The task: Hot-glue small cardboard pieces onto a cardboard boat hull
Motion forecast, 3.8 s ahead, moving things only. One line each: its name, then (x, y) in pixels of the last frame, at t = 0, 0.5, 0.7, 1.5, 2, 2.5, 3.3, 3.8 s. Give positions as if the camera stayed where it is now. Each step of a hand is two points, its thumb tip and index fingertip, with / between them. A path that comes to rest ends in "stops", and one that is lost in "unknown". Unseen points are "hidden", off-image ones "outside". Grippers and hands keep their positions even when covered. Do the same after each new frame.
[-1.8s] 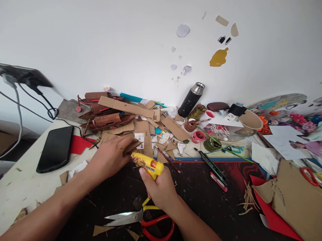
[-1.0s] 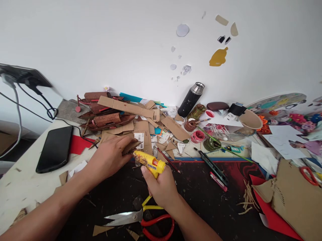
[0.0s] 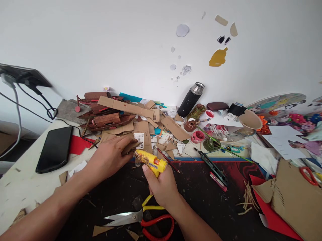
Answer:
right hand: (141, 165)/(141, 174) (142, 165)/(141, 173) (143, 164)/(143, 173) (144, 162)/(142, 168) stops

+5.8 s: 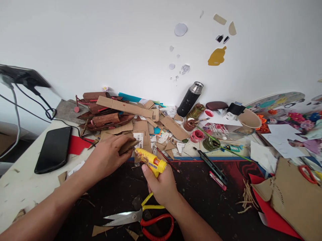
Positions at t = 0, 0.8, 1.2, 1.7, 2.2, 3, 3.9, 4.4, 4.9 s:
yellow hot glue gun: (151, 162) (150, 163) (156, 158) (153, 160) (152, 161) (155, 159) (170, 152) (131, 174) (112, 197)
long pointed cardboard boat hull: (128, 146) (128, 146) (127, 146) (127, 146) (127, 146) (127, 145) (123, 149) (86, 166) (108, 148)
left hand: (131, 149)/(132, 144) (129, 149)/(132, 142) (133, 148)/(132, 143) (132, 148)/(132, 143) (131, 148)/(132, 144) (132, 146)/(132, 141) (136, 148)/(135, 145) (112, 136)/(106, 129) (125, 143)/(125, 138)
right hand: (142, 164)/(140, 162) (141, 166)/(140, 168) (146, 160)/(147, 169) (143, 163)/(143, 170) (143, 163)/(141, 163) (146, 161)/(147, 170) (162, 151)/(160, 168) (124, 184)/(131, 179) (110, 214)/(119, 188)

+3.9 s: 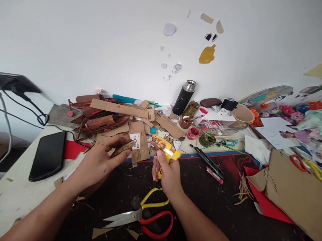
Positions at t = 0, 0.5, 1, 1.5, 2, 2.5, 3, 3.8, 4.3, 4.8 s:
yellow hot glue gun: (166, 150) (129, 174) (111, 198) (112, 202) (121, 199) stops
long pointed cardboard boat hull: (119, 151) (80, 169) (102, 151) (111, 149) (118, 154) (123, 158) (124, 160) (125, 161) (108, 187) (113, 185)
left hand: (131, 148)/(131, 145) (106, 138)/(99, 131) (120, 144)/(120, 140) (124, 147)/(124, 146) (129, 155)/(132, 147) (135, 158)/(139, 142) (136, 160)/(140, 142) (140, 162)/(141, 150) (139, 163)/(142, 151) (129, 144)/(124, 148)
right hand: (158, 150)/(157, 166) (121, 185)/(129, 180) (109, 216)/(118, 190) (117, 194)/(120, 187) (139, 148)/(140, 151) (142, 150)/(141, 150) (142, 152)/(143, 157) (144, 152)/(147, 158) stops

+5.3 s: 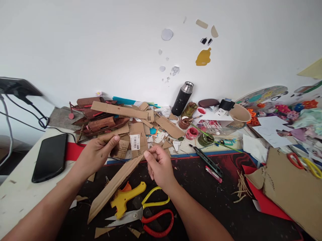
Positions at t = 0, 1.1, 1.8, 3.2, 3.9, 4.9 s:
long pointed cardboard boat hull: (114, 184) (112, 185) (110, 188) (107, 193) stops
black smartphone: (50, 157) (50, 157) (50, 157) (55, 152) (49, 159) (49, 159)
left hand: (123, 138)/(117, 150) (128, 143)/(131, 140) (62, 146)/(56, 139) (68, 146)/(47, 144) (18, 156)/(30, 157) (12, 154)/(20, 145)
right hand: (145, 150)/(149, 158) (144, 150)/(148, 158) (143, 152)/(146, 159) (140, 155)/(145, 161) stops

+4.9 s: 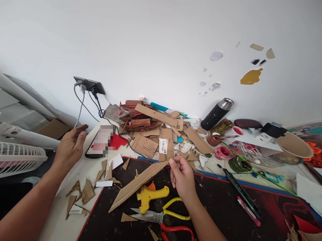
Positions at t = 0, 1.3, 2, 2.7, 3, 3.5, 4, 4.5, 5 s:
left hand: (84, 131)/(88, 126) (78, 131)/(83, 130) (77, 132)/(82, 131) (78, 132)/(83, 131) (78, 133)/(83, 131) (72, 132)/(78, 128) (143, 152)/(145, 141) (169, 172)/(167, 157) (168, 168)/(168, 157)
right hand: (170, 158)/(171, 166) (167, 158)/(169, 167) (167, 158)/(168, 167) (168, 159)/(168, 168) (167, 159)/(168, 167) (166, 159)/(168, 168) (167, 159)/(168, 168) (174, 156)/(174, 164) (177, 154)/(177, 162)

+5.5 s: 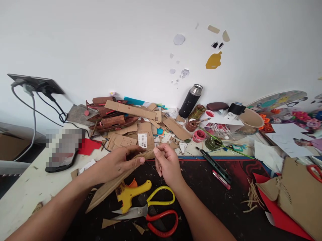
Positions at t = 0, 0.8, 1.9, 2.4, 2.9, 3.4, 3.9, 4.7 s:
long pointed cardboard boat hull: (115, 182) (118, 183) (113, 187) (111, 188) stops
left hand: (147, 157)/(147, 156) (148, 158)/(145, 162) (146, 157)/(142, 160) (146, 157)/(141, 160) (146, 158)/(142, 160) (146, 159)/(142, 161) (145, 159)/(143, 161) (146, 158)/(147, 152)

